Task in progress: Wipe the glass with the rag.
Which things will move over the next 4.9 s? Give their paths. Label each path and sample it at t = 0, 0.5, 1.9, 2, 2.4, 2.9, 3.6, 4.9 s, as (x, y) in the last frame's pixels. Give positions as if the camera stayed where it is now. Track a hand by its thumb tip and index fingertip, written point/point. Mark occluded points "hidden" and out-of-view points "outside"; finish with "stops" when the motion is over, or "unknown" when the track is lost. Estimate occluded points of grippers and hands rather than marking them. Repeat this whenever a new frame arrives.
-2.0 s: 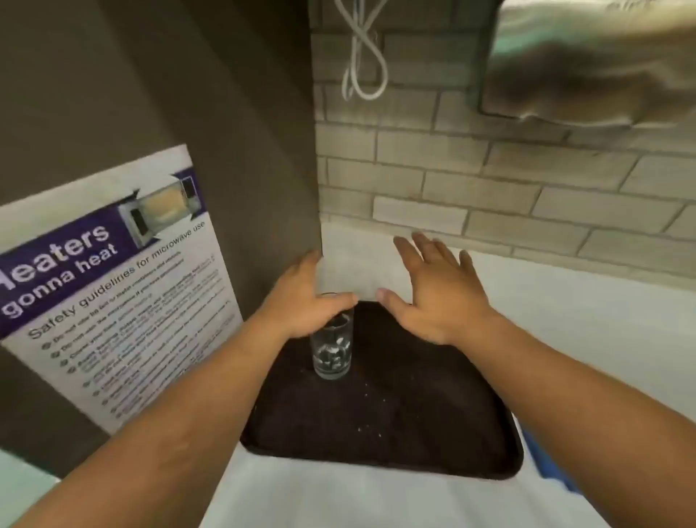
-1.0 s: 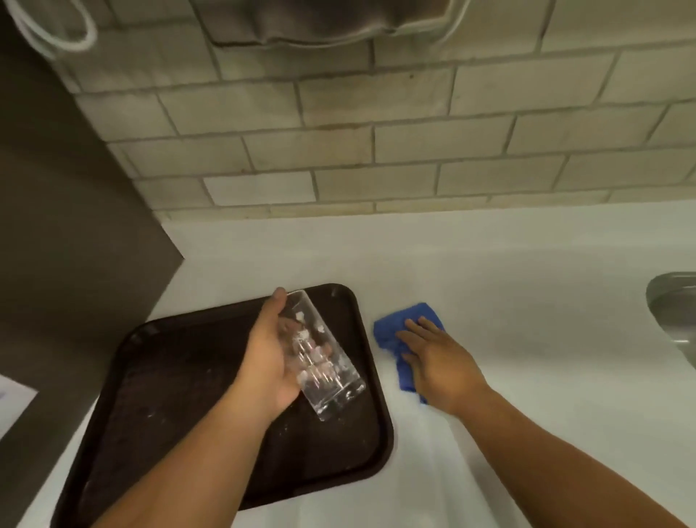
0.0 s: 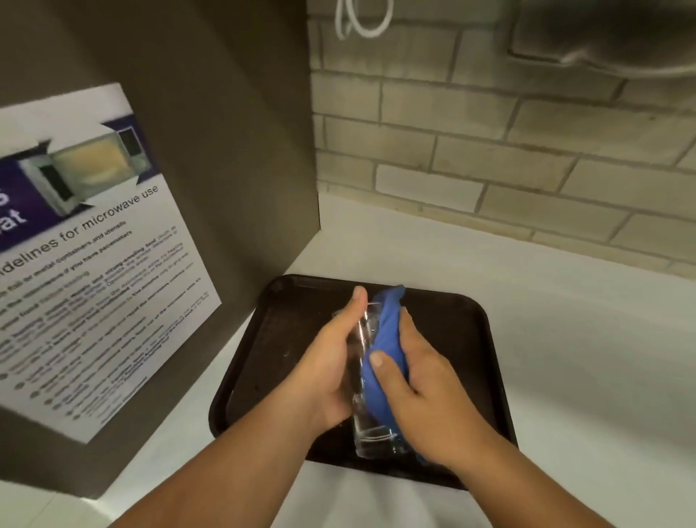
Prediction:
clear drinking glass: (368, 381) (366, 369) (350, 342) (363, 339) (360, 319) (353, 320) (372, 314) (354, 301)
blue rag: (385, 354) (367, 307) (345, 292) (360, 308) (355, 276) (361, 306) (371, 258) (368, 293)
left hand: (367, 291)/(402, 327) (364, 278)/(394, 305) (356, 269)/(364, 291) (356, 266)/(376, 290) (335, 267)/(373, 287) (342, 270)/(385, 297) (347, 261)/(394, 281) (351, 253)/(391, 283)
right hand: (371, 351)/(379, 303) (384, 281)/(368, 295) (357, 294)/(358, 287) (390, 274)/(367, 292) (374, 273)/(371, 287) (361, 325)/(368, 301) (417, 235)/(394, 263) (382, 296)/(366, 294)

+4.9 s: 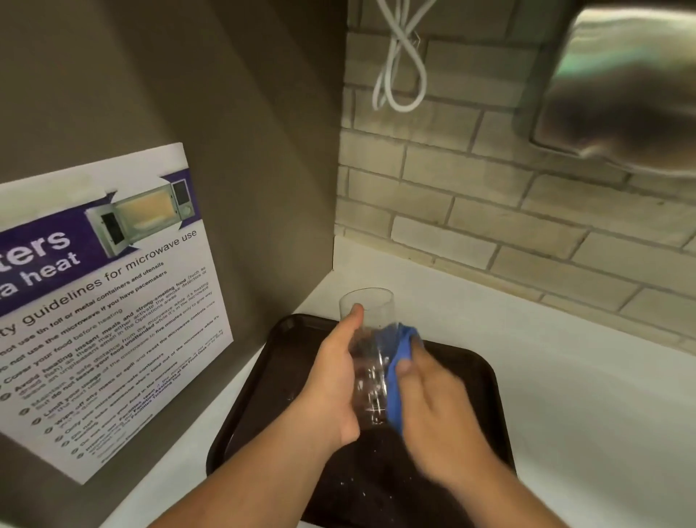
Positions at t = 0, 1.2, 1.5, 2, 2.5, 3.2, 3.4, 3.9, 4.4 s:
clear drinking glass: (371, 357) (378, 364) (386, 370) (392, 358) (374, 343) (383, 351) (375, 343) (380, 341) (383, 332)
blue rag: (398, 365) (405, 328) (402, 337) (417, 347) (395, 354) (399, 326) (398, 350) (395, 316) (406, 336)
left hand: (371, 307)/(406, 339) (371, 309)/(395, 324) (353, 304)/(405, 330) (369, 291)/(414, 325) (354, 284)/(395, 321) (354, 298)/(400, 313) (351, 292)/(392, 314) (356, 304)/(396, 313) (356, 293)/(394, 310)
right hand: (399, 354)/(382, 348) (389, 335)/(395, 309) (418, 312)/(391, 326) (429, 306)/(405, 328) (401, 332)/(389, 343) (416, 295)/(401, 329) (400, 341)/(380, 342) (408, 291)/(388, 291) (414, 296)/(391, 308)

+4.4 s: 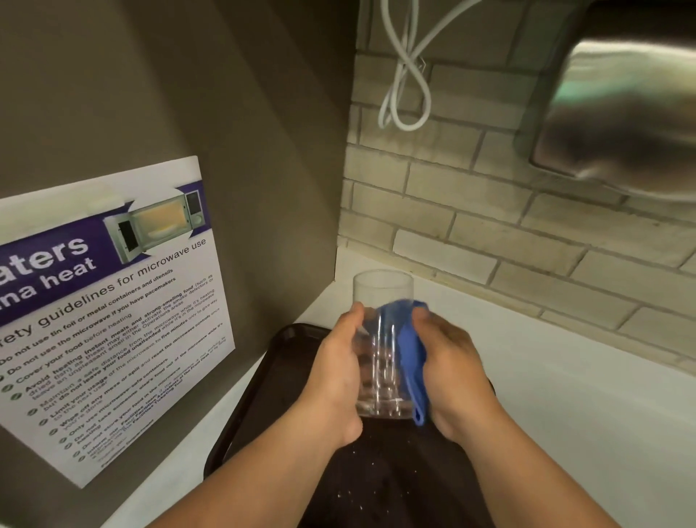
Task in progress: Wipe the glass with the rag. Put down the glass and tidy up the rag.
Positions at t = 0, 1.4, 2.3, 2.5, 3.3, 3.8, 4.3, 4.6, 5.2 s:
clear drinking glass: (384, 344) (366, 351) (381, 357) (385, 359) (371, 353) (371, 350) (370, 344) (362, 324) (326, 384)
blue rag: (407, 348) (387, 338) (398, 318) (405, 328) (404, 315) (394, 290) (393, 287) (389, 374) (409, 366)
left hand: (358, 304)/(395, 322) (338, 298)/(390, 322) (363, 307)/(405, 324) (365, 304)/(403, 325) (361, 306)/(393, 324) (343, 299)/(392, 311) (351, 291)/(397, 307) (398, 308)/(370, 291) (354, 408)/(325, 361)
right hand: (415, 309)/(393, 320) (386, 330)/(372, 321) (404, 295)/(387, 305) (416, 296)/(394, 312) (378, 326)/(396, 293) (385, 295)/(395, 278) (382, 290)/(377, 280) (400, 326)/(373, 334) (424, 301)/(387, 340)

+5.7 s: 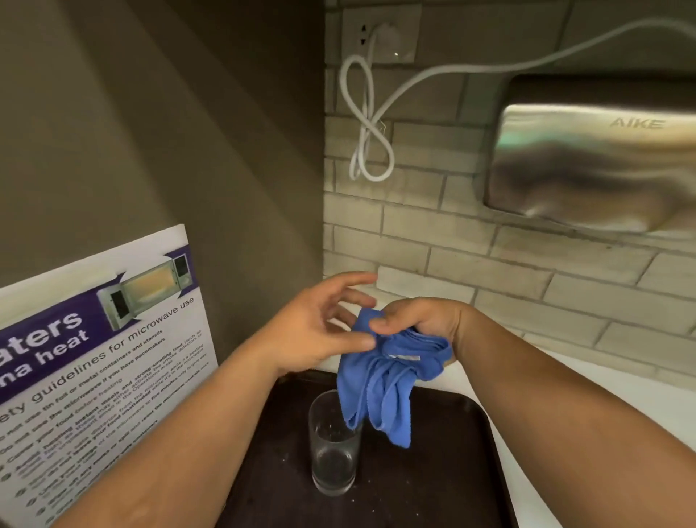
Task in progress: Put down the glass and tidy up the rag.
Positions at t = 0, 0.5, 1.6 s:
blue rag: (386, 372) (454, 355) (561, 527)
left hand: (376, 349)/(377, 285) (446, 309)/(446, 313) outside/(540, 469)
right hand: (364, 335)/(349, 346) (496, 362)/(486, 345) outside/(557, 480)

